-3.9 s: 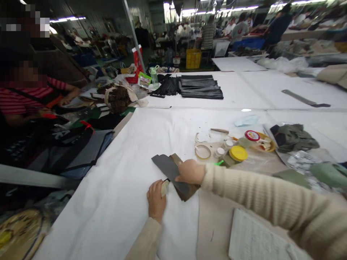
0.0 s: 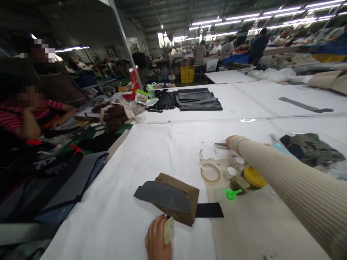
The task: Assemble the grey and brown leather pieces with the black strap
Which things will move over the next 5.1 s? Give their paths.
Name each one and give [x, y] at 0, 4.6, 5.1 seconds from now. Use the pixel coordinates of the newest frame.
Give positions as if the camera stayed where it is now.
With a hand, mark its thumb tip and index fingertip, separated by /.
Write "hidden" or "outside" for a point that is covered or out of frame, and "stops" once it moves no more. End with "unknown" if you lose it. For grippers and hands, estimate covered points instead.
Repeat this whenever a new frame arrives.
grey leather piece: [163, 196] hidden outside
brown leather piece: [183, 192] hidden outside

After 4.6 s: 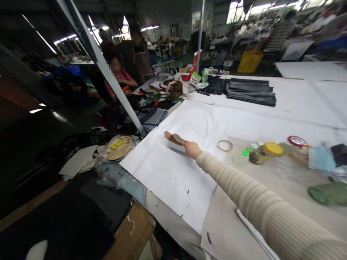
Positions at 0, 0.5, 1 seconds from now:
grey leather piece: hidden [179, 194] [181, 180]
brown leather piece: hidden [194, 210] [200, 190]
black strap: hidden [191, 221] [196, 205]
cream fabric pieces: hidden [175, 206] [184, 197]

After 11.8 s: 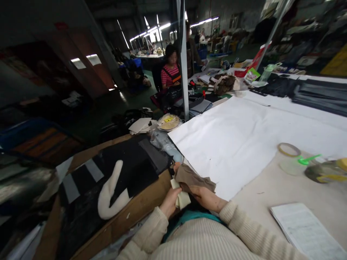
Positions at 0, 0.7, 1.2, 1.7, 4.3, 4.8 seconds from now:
brown leather piece: [192, 179] [172, 173] [170, 192] [179, 176] [228, 173] [228, 173]
cream fabric pieces: [181, 196] [158, 190] [133, 175] [146, 180] [238, 176] [238, 176]
white paper notebook: [306, 233] [306, 233] [306, 233] [306, 233] outside outside
left hand: [186, 185]/[186, 185] [158, 185]/[159, 181] [128, 173]/[128, 169] [140, 177]/[147, 178] [233, 174]/[228, 170] unknown
right hand: [193, 195]/[180, 191] [168, 199]/[168, 195] [167, 178]/[169, 176] [167, 175]/[166, 175] [299, 231]/[295, 218] outside/[337, 251]

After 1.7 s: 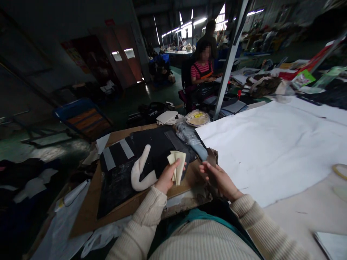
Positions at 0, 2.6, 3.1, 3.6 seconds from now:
brown leather piece: [210, 170] [265, 180] stops
cream fabric pieces: [177, 165] [273, 187] stops
white paper notebook: [333, 246] outside outside outside
left hand: [180, 160]/[184, 163] [292, 177]/[279, 173] unknown
right hand: [207, 164]/[203, 164] outside outside unknown

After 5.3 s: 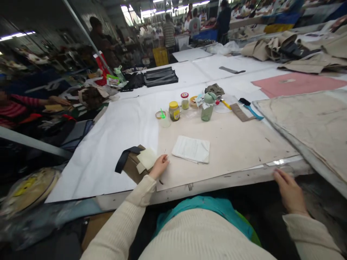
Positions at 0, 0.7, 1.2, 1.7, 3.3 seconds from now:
white paper notebook: [191, 149] [193, 148] [191, 147] [113, 205] hidden
left hand: [168, 161]/[167, 156] [185, 156]/[182, 153] [189, 155]/[184, 150] [136, 198]/[141, 182] unknown

